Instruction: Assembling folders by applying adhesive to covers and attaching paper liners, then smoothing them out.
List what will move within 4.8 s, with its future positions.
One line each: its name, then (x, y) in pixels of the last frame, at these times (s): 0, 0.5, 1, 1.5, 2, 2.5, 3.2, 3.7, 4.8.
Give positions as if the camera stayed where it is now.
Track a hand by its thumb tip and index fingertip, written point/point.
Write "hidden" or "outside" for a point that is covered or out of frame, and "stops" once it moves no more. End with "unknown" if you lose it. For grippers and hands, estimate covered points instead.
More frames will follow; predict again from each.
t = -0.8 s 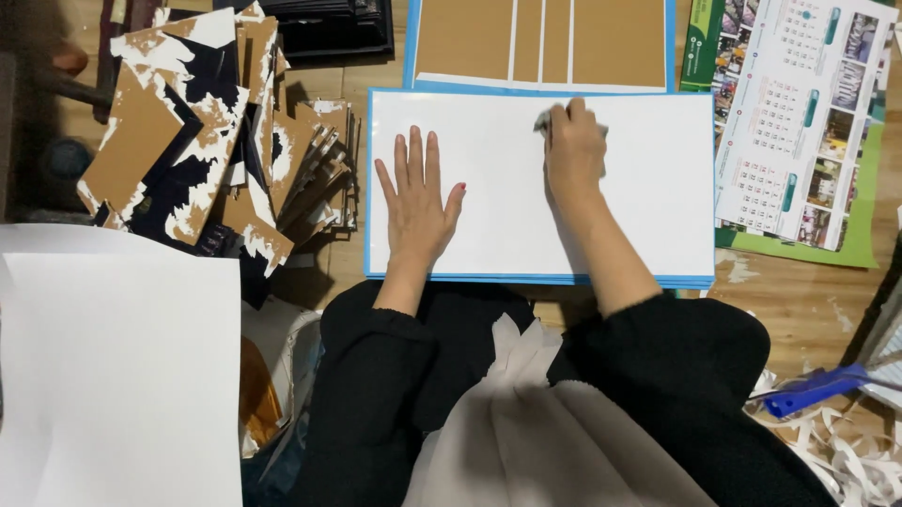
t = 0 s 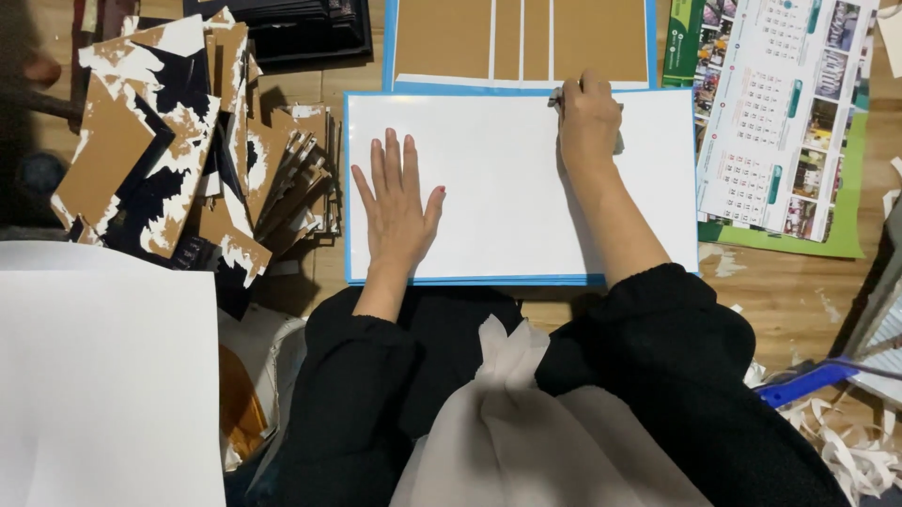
gray wiping cloth: (584, 113) (585, 274) (614, 130) (684, 186) (620, 190) (375, 236) (374, 229) (591, 108) (533, 274)
blue folder with white paper liner: (520, 184) (520, 184) (517, 184) (513, 189) (518, 186) (505, 179) (503, 177) (523, 184) (518, 202)
left hand: (443, 186)/(411, 139) (442, 185)/(409, 137) (442, 185)/(408, 139) (446, 189)/(411, 142) (530, 263)/(518, 208) (531, 279)/(541, 223) (543, 268)/(537, 218) (544, 272)/(535, 215) (388, 216)/(378, 152)
right hand: (567, 104)/(572, 98) (572, 263)/(570, 255) (598, 119)/(600, 85) (690, 174)/(716, 145) (571, 181)/(586, 161) (336, 296)/(308, 256) (332, 278)/(302, 237) (544, 90)/(556, 50) (467, 279)/(484, 238)

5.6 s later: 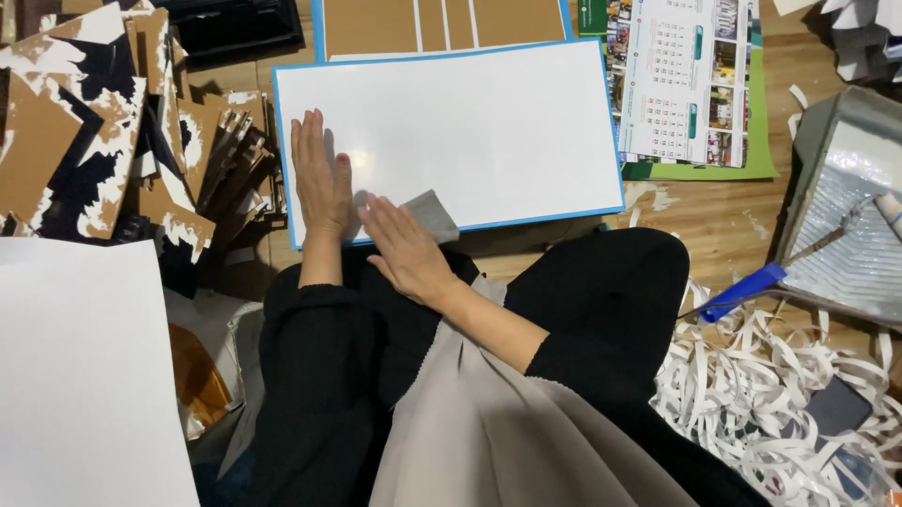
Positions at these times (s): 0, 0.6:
gray wiping cloth: (423, 223) (494, 221)
right hand: (369, 254)/(366, 209) (477, 225)/(478, 219)

